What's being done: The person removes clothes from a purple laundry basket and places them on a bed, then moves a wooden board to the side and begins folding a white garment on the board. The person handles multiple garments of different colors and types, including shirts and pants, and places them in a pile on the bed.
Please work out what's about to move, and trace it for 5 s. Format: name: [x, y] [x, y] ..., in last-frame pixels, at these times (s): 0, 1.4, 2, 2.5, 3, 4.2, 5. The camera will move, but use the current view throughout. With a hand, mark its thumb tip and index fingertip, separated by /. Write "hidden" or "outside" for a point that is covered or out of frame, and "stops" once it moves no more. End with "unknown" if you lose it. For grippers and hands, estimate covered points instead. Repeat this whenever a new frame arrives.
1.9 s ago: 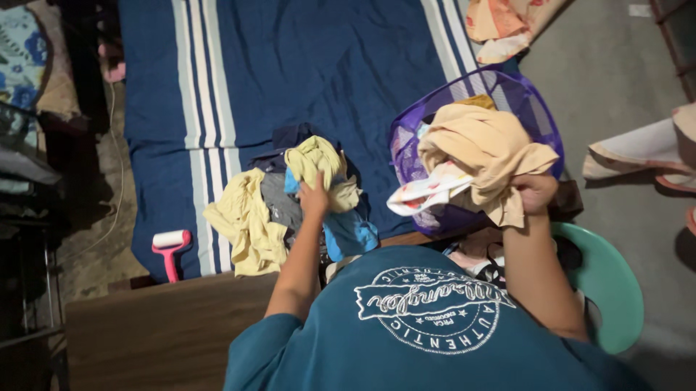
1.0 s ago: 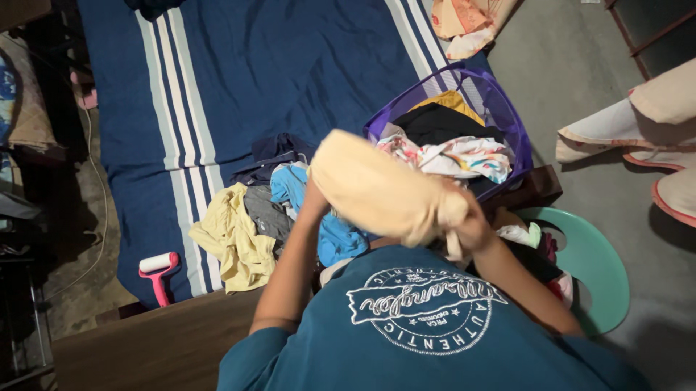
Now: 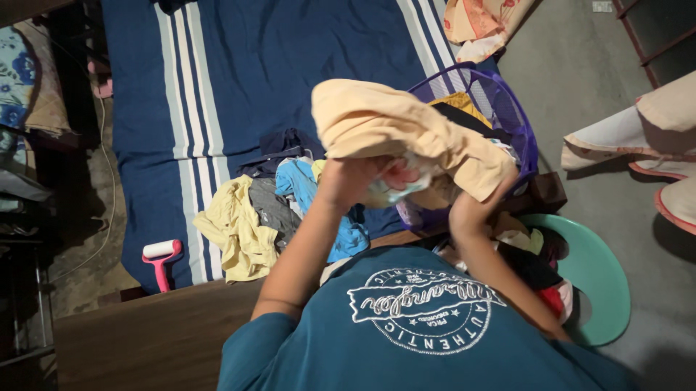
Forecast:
beige garment: [402, 133] [290, 216] [280, 182] stops
white floral garment: [397, 176] [428, 150] [432, 200] [380, 169] [290, 180] [303, 208] [290, 240]
off-white garment: hidden [460, 185] [460, 185] [460, 185] [460, 185] [441, 145] [400, 138]
left hand: [354, 139]/[379, 124] [287, 197]/[260, 184] [415, 191]/[415, 152] [334, 155]/[371, 144] [319, 199]/[310, 183] [328, 191]/[316, 171] [401, 159]/[409, 140]
right hand: [472, 171]/[502, 157] [435, 174]/[439, 148] [437, 233]/[441, 237] [408, 226]/[417, 167] [336, 223]/[328, 183] [451, 168]/[453, 154] [458, 187]/[454, 153]

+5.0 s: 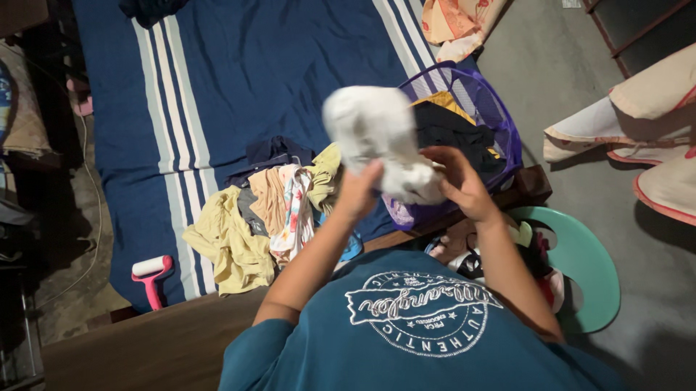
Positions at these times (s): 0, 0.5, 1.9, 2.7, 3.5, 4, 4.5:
off-white garment: [378, 139] [244, 175] [283, 194] stops
black garment: [457, 136] [457, 136] [438, 142] [364, 187] [307, 210] [336, 209] [378, 232]
light pink garment: hidden hidden hidden [428, 129] [434, 146] [493, 169] [430, 174]
left hand: [381, 160]/[388, 141] [221, 167]/[230, 151] [330, 175]/[310, 151] [330, 180]/[320, 155] [270, 194]/[255, 174] [318, 185]/[303, 159] [373, 225]/[383, 181]
right hand: [439, 183]/[433, 150] [413, 160]/[411, 145] [493, 166]/[494, 168] [464, 154]/[464, 144] [423, 148]/[422, 134] [547, 175]/[533, 130] [471, 166]/[426, 147]

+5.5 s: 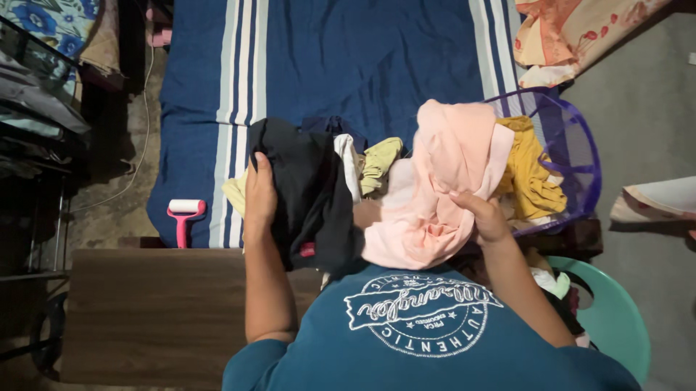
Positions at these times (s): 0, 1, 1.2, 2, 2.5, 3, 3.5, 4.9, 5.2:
black garment: [304, 195] [298, 178] stops
light pink garment: [440, 185] [417, 183] [381, 158] [370, 116] [393, 99] [432, 90] stops
mustard yellow garment: [530, 168] [530, 168] [530, 168] [530, 168] [538, 138] [542, 138] [563, 148] [405, 138] [346, 169]
left hand: [260, 155]/[265, 143] [349, 185]/[338, 172] [384, 201]/[388, 182] [369, 147]/[344, 126] [370, 157]/[376, 135] [390, 169]/[392, 144] [447, 178]/[448, 131] [392, 177]/[373, 136] [347, 168]/[316, 141]
right hand: [458, 199]/[452, 189] [440, 188]/[449, 153] [408, 207]/[407, 176] [483, 156]/[483, 138] [467, 146]/[478, 142] [475, 149]/[476, 141] [569, 140]/[534, 127] [391, 204]/[396, 159] [476, 152]/[472, 137]

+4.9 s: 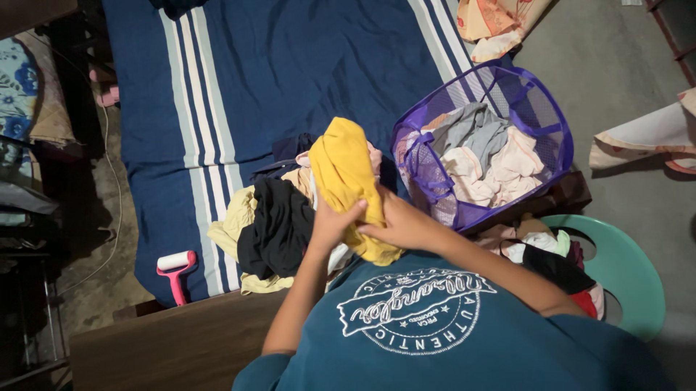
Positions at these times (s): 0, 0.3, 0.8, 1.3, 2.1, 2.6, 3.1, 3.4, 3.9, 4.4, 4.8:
mustard yellow garment: [348, 185] [314, 208] [306, 207] [308, 201] stops
light gray garment: [473, 130] [473, 130] [473, 130] [456, 123] [424, 125] [366, 143] [317, 211] [293, 221] [290, 218] [283, 221] [283, 221]
cream garment with peach stripes: [506, 168] [506, 168] [506, 168] [506, 168] [506, 168] [506, 168] [506, 168] [506, 168] [513, 165] [414, 164] [415, 174]
left hand: [362, 202]/[335, 166] [321, 197]/[285, 179] [322, 203]/[302, 183] [344, 203]/[323, 181] [398, 185]/[400, 170] [339, 177]/[342, 163] [292, 192]/[307, 187] [319, 191]/[295, 187] [317, 188]/[295, 175] [406, 217]/[393, 174] [410, 211]/[414, 190]
right hand: [366, 229]/[361, 185] [436, 158]/[428, 146] [427, 176]/[421, 168] [482, 133]/[476, 115] [452, 169]/[451, 161] [447, 206]/[441, 168] [382, 224]/[376, 198] [448, 171]/[446, 155] [465, 192]/[454, 181] [471, 206]/[473, 183] [460, 196]/[461, 155]

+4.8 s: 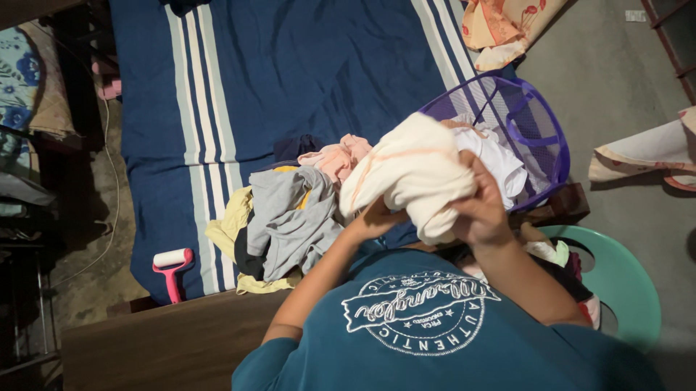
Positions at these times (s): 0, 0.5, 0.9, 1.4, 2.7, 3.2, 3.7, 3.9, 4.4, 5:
cream garment with peach stripes: [411, 174] [342, 200] [289, 202] [264, 196] [317, 147] [323, 150] stops
white garment: [495, 161] [495, 161] [495, 161] [489, 164] [466, 153] [391, 178] [266, 210] [279, 214] [289, 213] [274, 219]
peach tan garment: [440, 126] [440, 126] [440, 126] [440, 126] [440, 126] [440, 126] [440, 126] [440, 126] [474, 165] [463, 157]
left hand: [406, 214]/[411, 192] [291, 180]/[303, 173] [279, 184]/[283, 181] [274, 192]/[254, 172] [377, 166]/[365, 143] [387, 204]/[388, 180] [291, 202]/[277, 185] [304, 202]/[276, 176] [308, 208]/[291, 183] [341, 200]/[319, 172]
right hand: [455, 198]/[457, 157] [421, 180]/[430, 155] [426, 149]/[426, 142] [427, 173]/[431, 172] [510, 172]/[514, 155] [410, 180]/[414, 149] [440, 160]/[428, 147] [420, 176]/[416, 173] [408, 178]/[404, 175] [482, 141]/[477, 141]

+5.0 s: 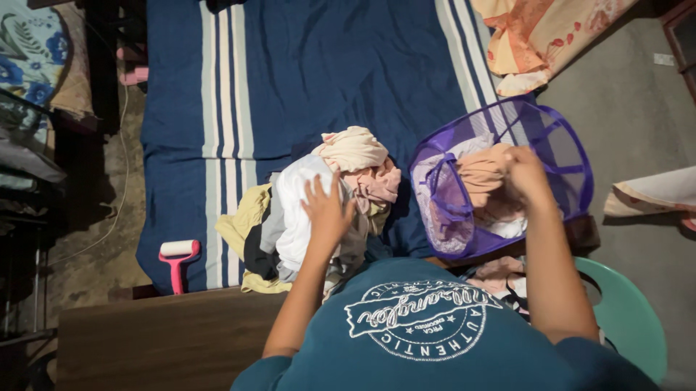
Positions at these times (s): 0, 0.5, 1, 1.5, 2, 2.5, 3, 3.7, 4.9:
peach tan garment: [486, 174] [521, 195] [341, 184] [319, 203] [310, 219] [339, 194] [343, 190] [255, 199] [223, 207]
white garment with straps: [470, 148] [470, 148] [470, 148] [470, 148] [456, 190] [482, 192] [496, 199] [486, 243] [384, 268]
left hand: [355, 202]/[337, 172] [442, 227]/[440, 173] [319, 199]/[303, 170] [307, 223]/[285, 183] [304, 231]/[286, 194] [328, 204]/[301, 175] [331, 197]/[309, 169] [257, 202]/[227, 181] [391, 231]/[392, 208]
right hand: [503, 160]/[498, 159] [513, 182]/[495, 187] [477, 143]/[475, 137] [441, 165]/[447, 157] [471, 177]/[478, 182] [531, 183]/[533, 191] [497, 242]/[501, 230] [559, 226]/[554, 204] [475, 175]/[447, 165]

